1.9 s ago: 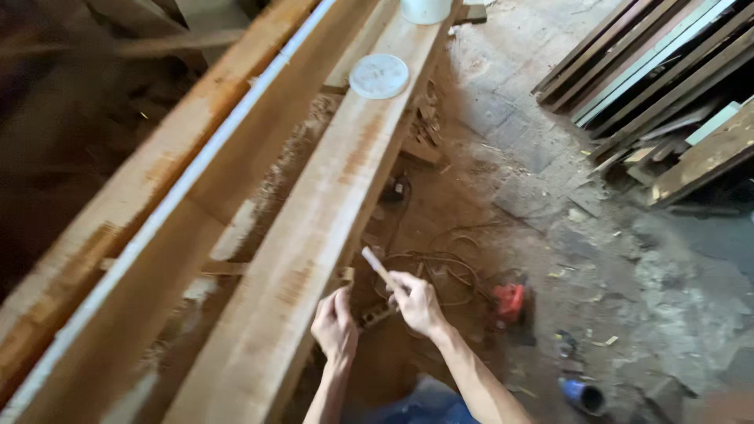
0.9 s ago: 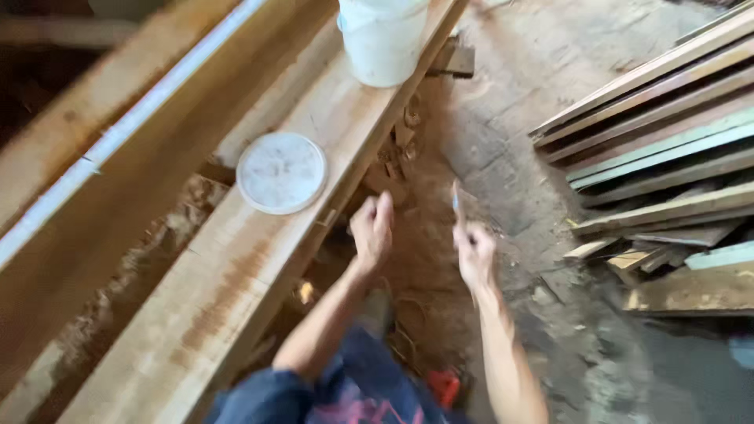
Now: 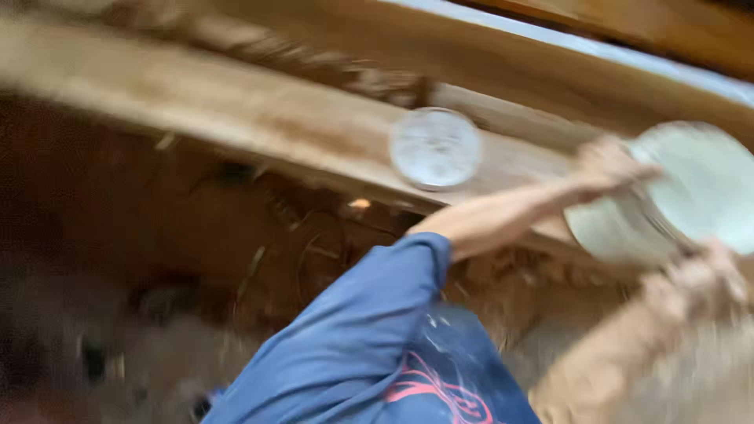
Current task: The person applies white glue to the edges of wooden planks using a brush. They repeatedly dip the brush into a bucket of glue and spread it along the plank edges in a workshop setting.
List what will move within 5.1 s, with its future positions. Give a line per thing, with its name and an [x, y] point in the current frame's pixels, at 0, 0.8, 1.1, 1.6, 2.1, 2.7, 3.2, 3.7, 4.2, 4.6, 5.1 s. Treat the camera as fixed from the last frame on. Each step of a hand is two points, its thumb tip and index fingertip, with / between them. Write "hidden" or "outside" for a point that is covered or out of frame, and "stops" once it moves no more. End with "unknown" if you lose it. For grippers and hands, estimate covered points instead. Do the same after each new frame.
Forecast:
white plastic glue bucket: [666, 194] [265, 95] [152, 96] [150, 84] [145, 90] [192, 112] stops
thin wooden glue brush stick: hidden [232, 96] [114, 77] [80, 37] [30, 62] outside outside [63, 4] [92, 5] [94, 13] outside
left hand: [671, 176]/[637, 183] [128, 121]/[136, 122] [35, 124]/[35, 124] [27, 90]/[26, 95] outside outside outside outside outside outside outside
right hand: [649, 172]/[641, 168] [213, 92]/[223, 95] [91, 82]/[107, 85] [63, 70]/[89, 78] [16, 61]/[29, 55] outside outside outside outside outside outside

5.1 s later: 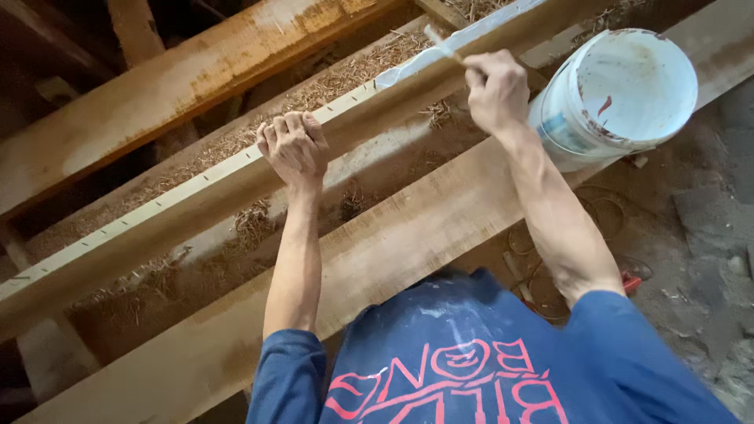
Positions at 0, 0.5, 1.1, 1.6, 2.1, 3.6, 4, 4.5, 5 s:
thin wooden glue brush stick: [474, 67] [522, 33] [538, 15] [532, 29] [520, 45] outside [430, 92] [421, 132] [616, 91]
left hand: [306, 115]/[303, 121] [301, 116]/[297, 120] [302, 114]/[299, 118] [301, 116]/[298, 119] [301, 117]/[299, 122] [308, 111]/[306, 115] [313, 115]/[309, 116] [307, 118]/[304, 118] [353, 153]/[349, 143]
right hand: [464, 79]/[457, 74] [516, 34]/[524, 21] [531, 20]/[531, 10] [534, 10]/[542, 3] [511, 51]/[516, 36] [500, 4]/[482, 10] [435, 95]/[417, 81] [411, 132]/[403, 112] [615, 100]/[605, 84]

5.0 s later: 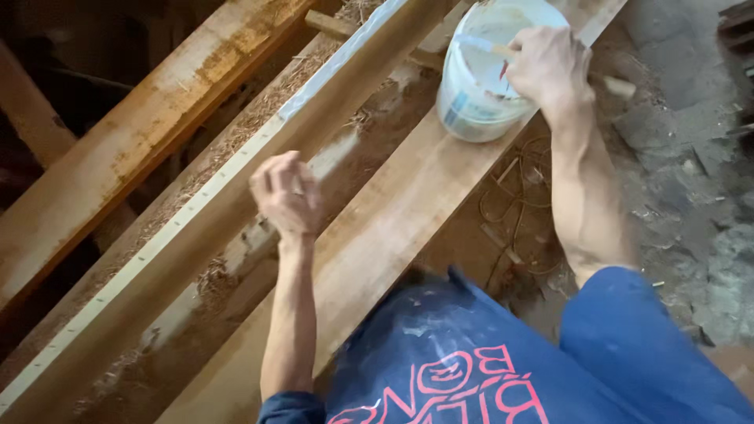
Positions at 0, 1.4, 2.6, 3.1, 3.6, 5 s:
thin wooden glue brush stick: [512, 53] [444, 87] [398, 73] [403, 74] [366, 78] [390, 9]
left hand: [300, 166]/[294, 158] [306, 193]/[300, 185] [259, 184]/[225, 163] [262, 174]/[224, 162] [255, 184]/[222, 167] [269, 180]/[226, 164]
right hand: [514, 60]/[502, 49] [456, 99]/[446, 85] [405, 80]/[395, 71] [396, 73]/[385, 67] [370, 94]/[358, 85] [368, 40]/[358, 37]

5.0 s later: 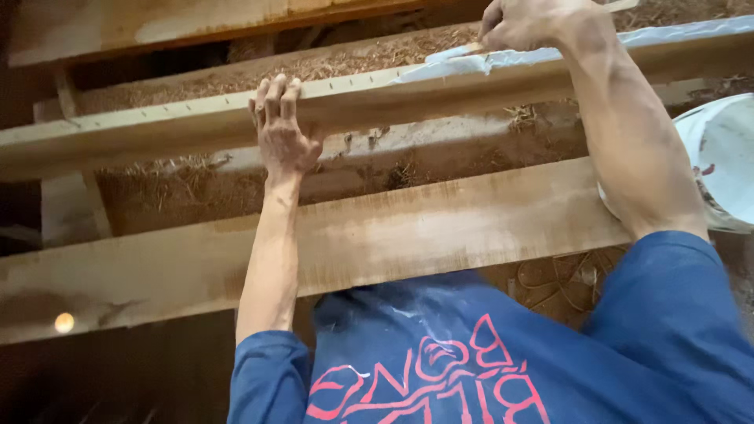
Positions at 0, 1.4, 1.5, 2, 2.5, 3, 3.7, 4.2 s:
thin wooden glue brush stick: [530, 32] [396, 110] [367, 153] [348, 138] [447, 128] [434, 125] [516, 22] [474, 66]
left hand: [323, 117]/[294, 79] [311, 126]/[299, 85] [310, 125]/[298, 84] [309, 125]/[293, 85] [308, 125]/[291, 84] [315, 125]/[296, 86] [334, 118]/[300, 79] [334, 119]/[301, 81]
right hand: [490, 48]/[483, 40] [386, 117]/[393, 94] [369, 135]/[374, 113] [348, 132]/[349, 112] [437, 126]/[444, 105] [420, 114]/[420, 95] [524, 18]/[506, 27] [477, 71]/[468, 49]

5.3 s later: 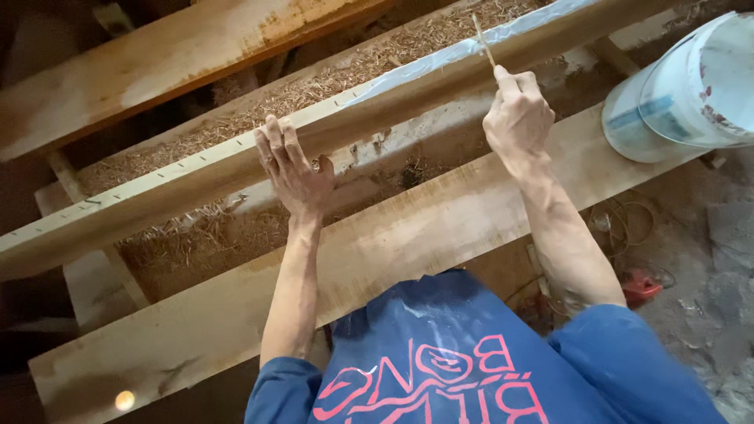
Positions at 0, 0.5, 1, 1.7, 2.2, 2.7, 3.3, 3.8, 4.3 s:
thin wooden glue brush stick: [500, 78] [464, 104] [382, 140] [381, 160] [356, 173] [429, 133] [471, 54] [393, 109] [381, 149]
left hand: [317, 158]/[285, 124] [318, 162]/[287, 130] [324, 165]/[293, 130] [315, 163]/[290, 134] [314, 167]/[286, 141] [318, 172]/[289, 145] stops
right hand: [502, 91]/[497, 72] [468, 114]/[464, 98] [382, 156]/[379, 133] [374, 158]/[373, 137] [353, 164]/[349, 145] [414, 149]/[405, 125] [476, 61]/[460, 70] [398, 110]/[382, 99] [376, 183]/[371, 152]

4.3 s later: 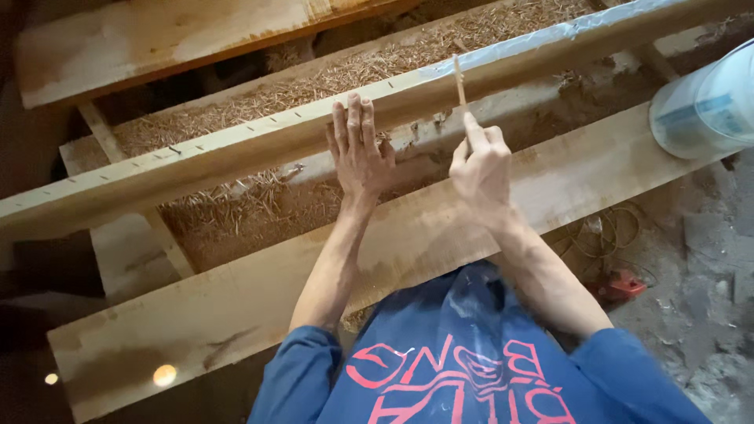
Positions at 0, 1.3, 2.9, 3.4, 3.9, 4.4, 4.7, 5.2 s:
thin wooden glue brush stick: [467, 118] [488, 116] hidden [398, 83] [369, 95] [362, 127] [363, 94] [278, 148]
left hand: [381, 142]/[365, 104] [388, 135]/[362, 102] [481, 155]/[475, 139] [257, 128]/[244, 110] [233, 128]/[203, 92] [231, 121]/[192, 95] [231, 130]/[193, 99] [233, 144]/[191, 115]
right hand: [454, 153]/[455, 121] [491, 121]/[482, 98] unknown

